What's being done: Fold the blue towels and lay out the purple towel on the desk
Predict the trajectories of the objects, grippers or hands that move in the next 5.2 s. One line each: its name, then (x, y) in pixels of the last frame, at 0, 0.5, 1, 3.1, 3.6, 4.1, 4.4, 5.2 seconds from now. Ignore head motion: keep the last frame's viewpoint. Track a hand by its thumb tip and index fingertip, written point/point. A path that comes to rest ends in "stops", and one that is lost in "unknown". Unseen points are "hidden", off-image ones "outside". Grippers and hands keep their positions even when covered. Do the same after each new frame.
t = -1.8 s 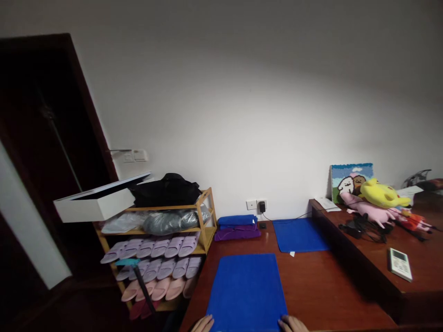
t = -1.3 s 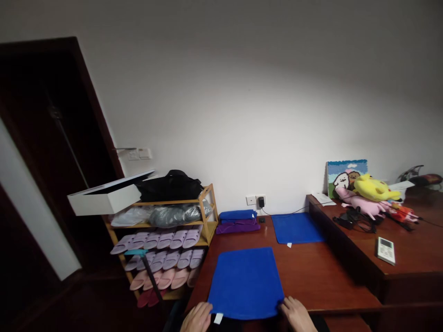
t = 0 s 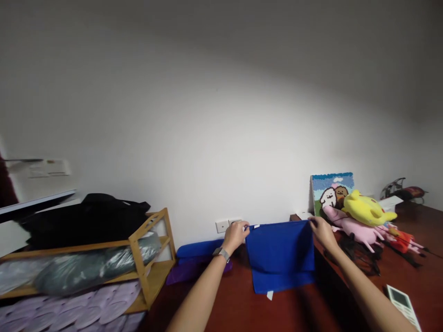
blue towel: (280, 251) (280, 266) (279, 268) (285, 278) stops
blue towel: (199, 249) (199, 249) (199, 249) (199, 249) (199, 249) (199, 249) (202, 252) (182, 305)
left hand: (247, 229)/(251, 228) (256, 296)/(263, 288) (255, 298)/(263, 291) unknown

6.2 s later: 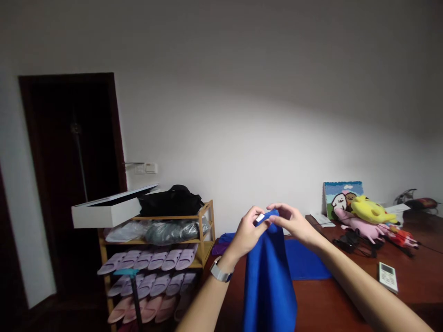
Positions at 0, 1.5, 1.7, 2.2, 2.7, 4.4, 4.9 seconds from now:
blue towel: (269, 277) (281, 274) (270, 272) (245, 317) outside (262, 319) (263, 301)
left hand: (272, 219)/(265, 218) (264, 216)/(270, 214) (252, 212)/(255, 211) (208, 220)/(208, 219) (180, 253)/(177, 256) outside (213, 298)/(216, 291)
right hand: (272, 214)/(267, 211) (296, 271)/(296, 266) (298, 286)/(295, 283) outside outside outside (297, 267)/(299, 263)

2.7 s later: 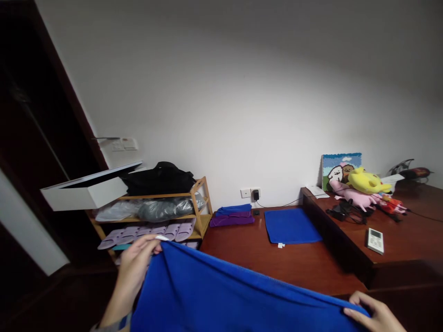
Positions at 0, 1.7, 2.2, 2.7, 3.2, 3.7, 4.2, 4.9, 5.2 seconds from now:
blue towel: (235, 302) (257, 276) (258, 262) (260, 267) stops
left hand: (163, 237)/(161, 238) (184, 301)/(188, 302) (211, 264)/(213, 257) (211, 265)/(213, 257) (212, 264)/(211, 255) (217, 253)/(217, 245) (217, 254)/(216, 246) stops
right hand: (344, 306)/(353, 313) (328, 290)/(323, 286) (289, 234)/(290, 230) (280, 227)/(283, 223) (297, 250)/(296, 245) (295, 246)/(296, 239) unknown

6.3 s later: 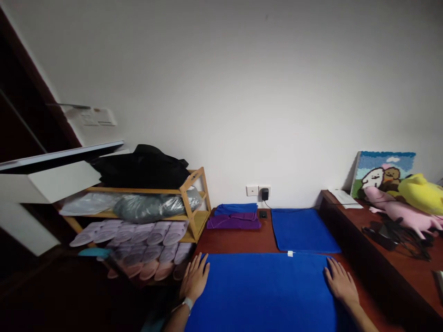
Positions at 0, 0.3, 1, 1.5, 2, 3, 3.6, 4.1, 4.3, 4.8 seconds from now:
right hand: (326, 270)/(329, 259) (314, 266)/(317, 256) (317, 269)/(319, 258) (325, 269)/(326, 257) (236, 271)/(240, 256) (326, 269)/(327, 257) (229, 274)/(232, 258) (323, 271)/(324, 258) (324, 271)/(326, 258) (321, 272)/(322, 259)

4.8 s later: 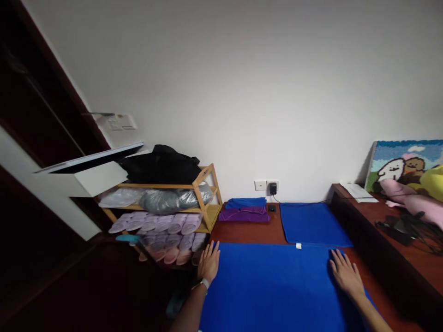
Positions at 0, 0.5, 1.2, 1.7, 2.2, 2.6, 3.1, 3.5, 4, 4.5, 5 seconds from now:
left hand: (218, 253)/(219, 243) (221, 279)/(224, 264) (221, 277)/(223, 264) (225, 259)/(226, 248) (222, 258)/(225, 249) (222, 250)/(223, 242) stops
right hand: (329, 264)/(330, 252) (236, 287)/(237, 269) (355, 303)/(358, 287) (270, 259)/(271, 246) (336, 263)/(337, 251) (328, 262)/(326, 252) (272, 257)/(274, 244) (338, 263)/(340, 253) (310, 252)/(310, 242) (286, 260)/(286, 248) (338, 259)/(340, 249)

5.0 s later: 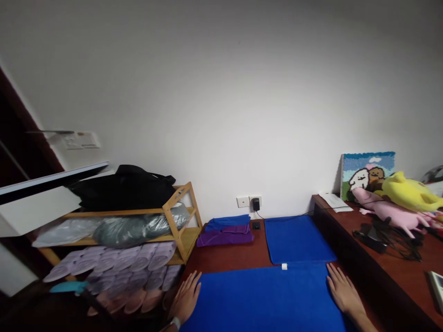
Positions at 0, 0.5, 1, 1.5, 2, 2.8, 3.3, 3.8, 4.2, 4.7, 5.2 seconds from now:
left hand: (198, 284)/(200, 272) (197, 287)/(200, 273) (198, 288)/(200, 274) (199, 287)/(200, 273) (198, 287)/(200, 274) (199, 287)/(201, 273) (199, 285)/(202, 272) (217, 329)/(222, 305) (217, 328)/(221, 305) outside/(192, 316) outside/(190, 320)
right hand: (327, 278)/(327, 265) (325, 278)/(327, 265) (236, 289)/(238, 273) (326, 280)/(326, 267) (318, 280)/(316, 266) (308, 283)/(305, 269) (330, 282)/(329, 269) (226, 325)/(228, 299) (303, 328)/(305, 304) outside/(335, 311) outside/(223, 323)

